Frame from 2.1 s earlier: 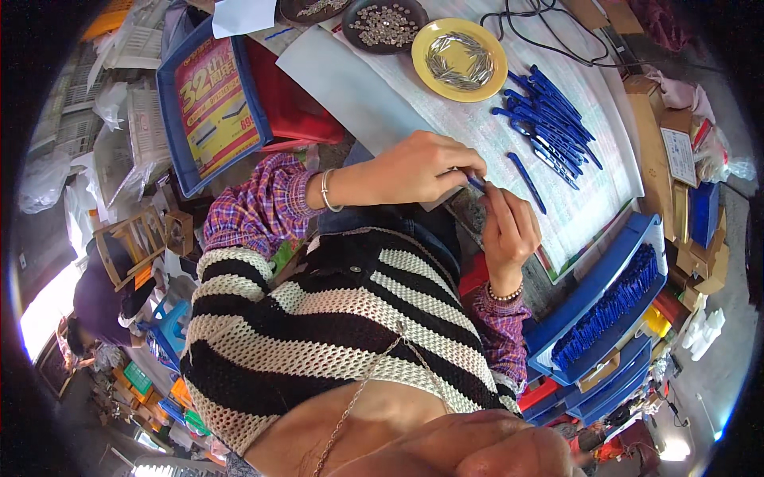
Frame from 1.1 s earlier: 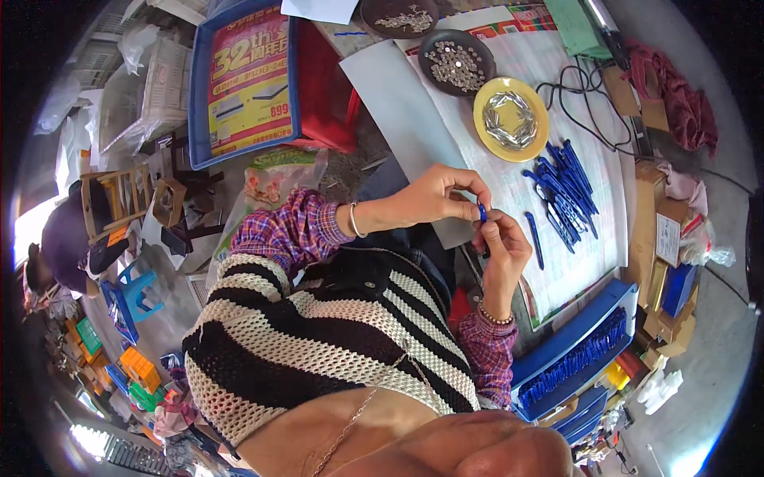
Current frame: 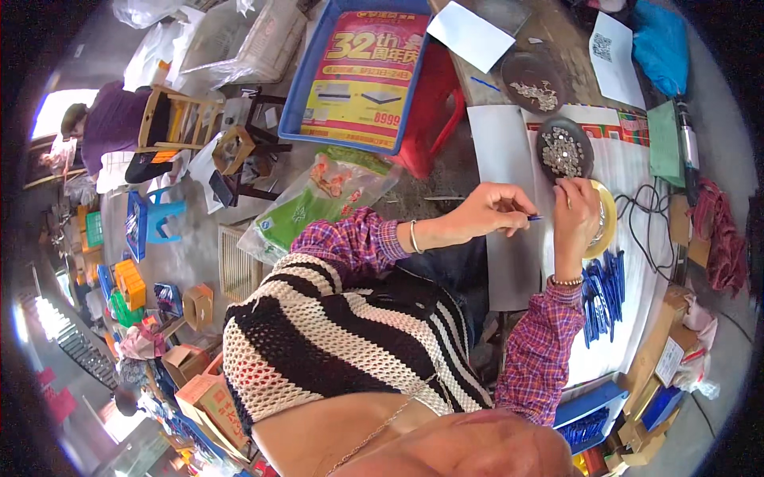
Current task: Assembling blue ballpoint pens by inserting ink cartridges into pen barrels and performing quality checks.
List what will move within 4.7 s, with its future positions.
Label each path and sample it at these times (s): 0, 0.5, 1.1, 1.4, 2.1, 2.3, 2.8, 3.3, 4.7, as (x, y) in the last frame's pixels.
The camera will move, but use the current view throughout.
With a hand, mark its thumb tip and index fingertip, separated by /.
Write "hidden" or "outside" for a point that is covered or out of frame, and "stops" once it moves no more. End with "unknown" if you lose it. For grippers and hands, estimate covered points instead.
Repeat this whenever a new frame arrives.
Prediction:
blue plastic pen barrel: (532, 218) (541, 242) (537, 296) (539, 300) (534, 314) (534, 317) (536, 308) (537, 313) (529, 316)
tiny silver metal fitting: hidden (539, 254) (543, 297) (544, 302) (540, 316) (538, 319) (540, 310) (540, 316) hidden
left hand: (525, 222)/(532, 217) (533, 244)/(542, 240) (530, 292)/(538, 291) (531, 297)/(540, 294) (529, 310)/(536, 312) (527, 313)/(535, 315) (527, 304)/(537, 305) (529, 310)/(538, 311) (525, 311)/(531, 310)
right hand: (561, 192)/(564, 182) (542, 264)/(544, 257) (537, 303)/(545, 300) (539, 307)/(547, 305) (536, 320)/(541, 315) (533, 324)/(535, 319) (539, 317)/(535, 310) (553, 326)/(555, 320) (526, 324)/(529, 318)

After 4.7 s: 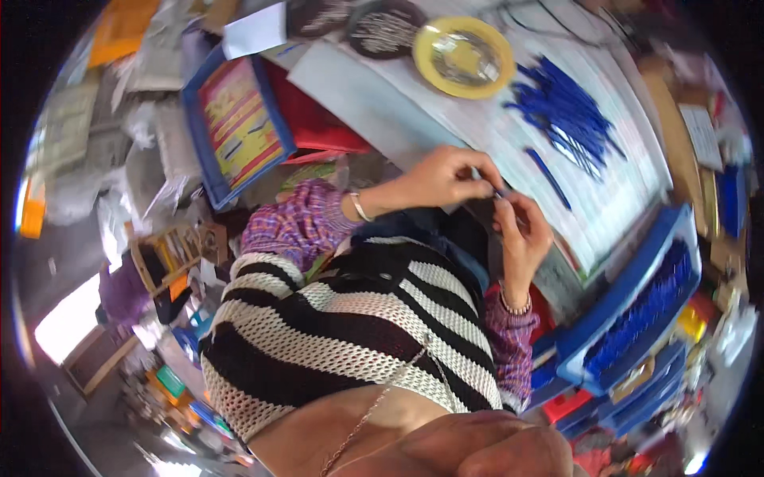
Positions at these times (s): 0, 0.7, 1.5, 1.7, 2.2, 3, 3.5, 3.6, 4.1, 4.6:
blue plastic pen barrel: (498, 193) (510, 200) (519, 214) (528, 225) (526, 228) (508, 224) (503, 226) (503, 224) (517, 228) (531, 230)
left hand: (487, 191)/(495, 186) (495, 203)/(507, 193) (486, 218)/(499, 206) (496, 229)/(511, 216) (492, 227)/(506, 208) (490, 212)/(498, 204) (498, 233)/(507, 224) (497, 231)/(506, 221) (499, 209)/(506, 210) (509, 217)/(520, 222)
right hand: (501, 204)/(502, 195) (513, 202)/(503, 205) (535, 224)/(532, 213) (535, 227)/(530, 216) (546, 236)/(538, 223) (517, 244)/(519, 232) (505, 239)/(506, 228) (508, 238)/(505, 227) (518, 243)/(513, 233) (530, 243)/(529, 230)

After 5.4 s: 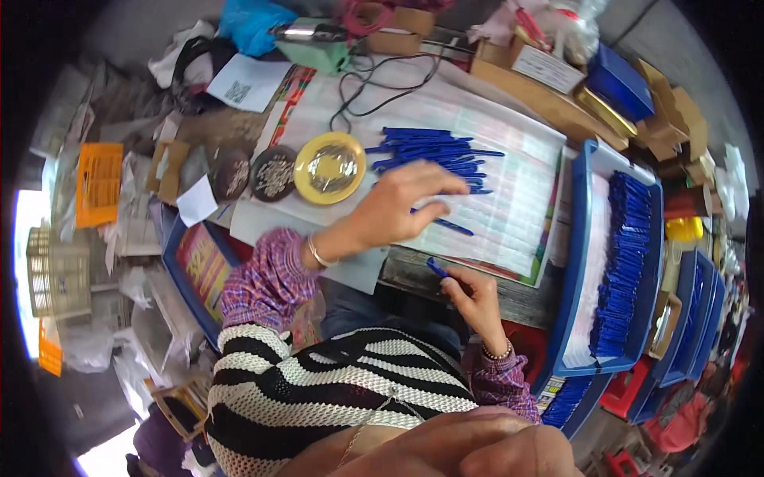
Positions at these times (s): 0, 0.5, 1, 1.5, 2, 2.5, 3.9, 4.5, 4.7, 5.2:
blue plastic pen barrel: (439, 271) (446, 289) (442, 291) (411, 290) (411, 285) (406, 284) (414, 283) (411, 283) stops
red-handled screwdriver: hidden hidden hidden (341, 284) (345, 296) (347, 302) (345, 286) (351, 274) stops
left hand: (446, 209)/(460, 192) (542, 42)/(546, 26) unknown
right hand: (448, 281)/(446, 273) (450, 298)/(449, 289) (447, 301)/(443, 300) (414, 300)/(416, 302) (410, 296)/(411, 299) (403, 301)/(410, 300) (427, 288)/(426, 281) (421, 287)/(425, 286) stops

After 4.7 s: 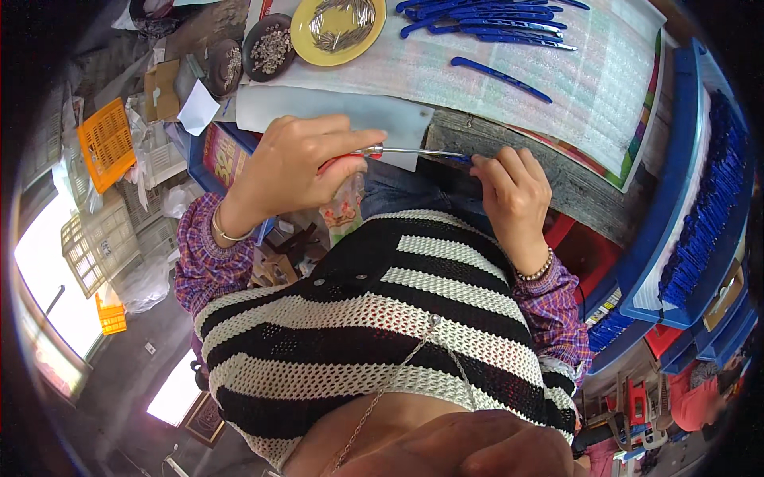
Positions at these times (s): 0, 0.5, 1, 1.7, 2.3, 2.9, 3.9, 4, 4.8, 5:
red-handled screwdriver: (382, 150) (385, 148) (382, 144) (384, 139) (391, 141) (391, 171) (384, 161) (384, 160) (406, 173) (401, 168)
left hand: (353, 161)/(380, 136) (360, 156)/(387, 136) (356, 153)/(384, 129) (354, 148)/(386, 123) (367, 154)/(400, 130) (368, 195)/(390, 162) (360, 175)/(384, 144) (360, 172)/(385, 142) (382, 194)/(411, 160) (377, 183)/(398, 153)

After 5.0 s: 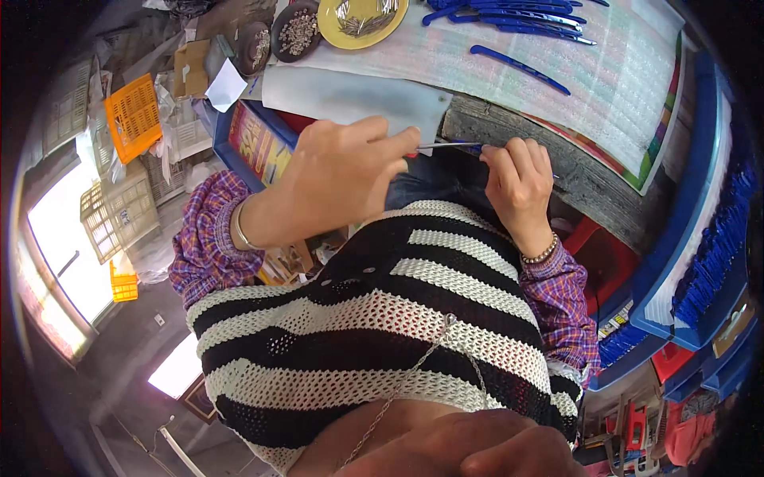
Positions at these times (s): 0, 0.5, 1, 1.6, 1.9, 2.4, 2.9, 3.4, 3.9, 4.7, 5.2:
blue plastic pen barrel: (476, 149) (491, 153) (497, 164) (487, 154) (483, 159) (490, 153) (509, 149) (543, 153) (506, 157) (486, 150) (481, 154)
red-handled screwdriver: (415, 148) (401, 126) (444, 114) (466, 120) (468, 116) (471, 117) (461, 126) (437, 156) (406, 156) (395, 149) (403, 146)
left hand: (391, 161)/(413, 133) (375, 141)/(393, 116) (464, 154)/(467, 135) (481, 155)/(479, 149) (475, 165)/(479, 156) (482, 153)/(485, 149) (467, 150)/(473, 132) (426, 173)/(436, 150) (394, 172)/(406, 149) (387, 159)/(398, 143) (390, 154)/(404, 140)
right hand: (490, 156)/(491, 154) (497, 166)/(503, 153) (499, 164)/(492, 154) (492, 168)/(492, 157) (489, 173)/(490, 159) (494, 168)/(485, 162) (508, 165)/(503, 153) (540, 163)/(549, 150) (514, 168)/(519, 150) (501, 161)/(501, 151) (495, 162)/(497, 158)

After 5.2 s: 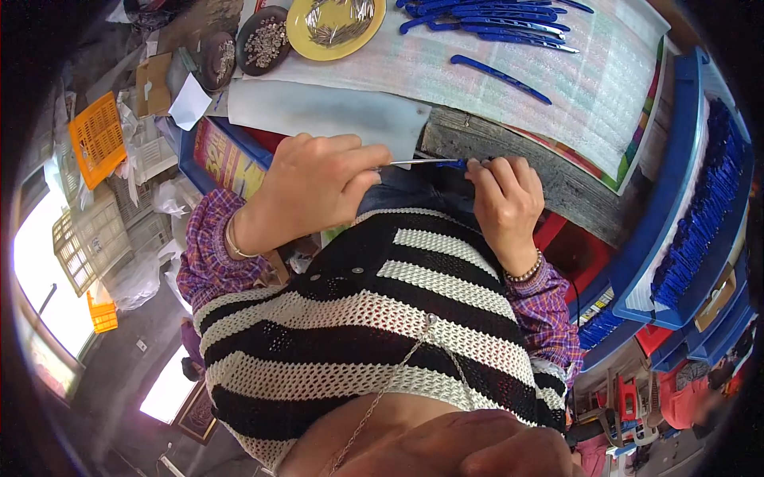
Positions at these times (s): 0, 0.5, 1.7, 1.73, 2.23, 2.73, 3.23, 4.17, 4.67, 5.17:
left hand: (370, 174)/(383, 158) (360, 174)/(373, 159) (367, 163)/(377, 148) (367, 163)/(377, 148) (361, 163)/(373, 146) (374, 170)/(388, 151) (366, 172)/(385, 154) (371, 176)/(386, 161) (363, 171)/(381, 154) (365, 172)/(378, 156)

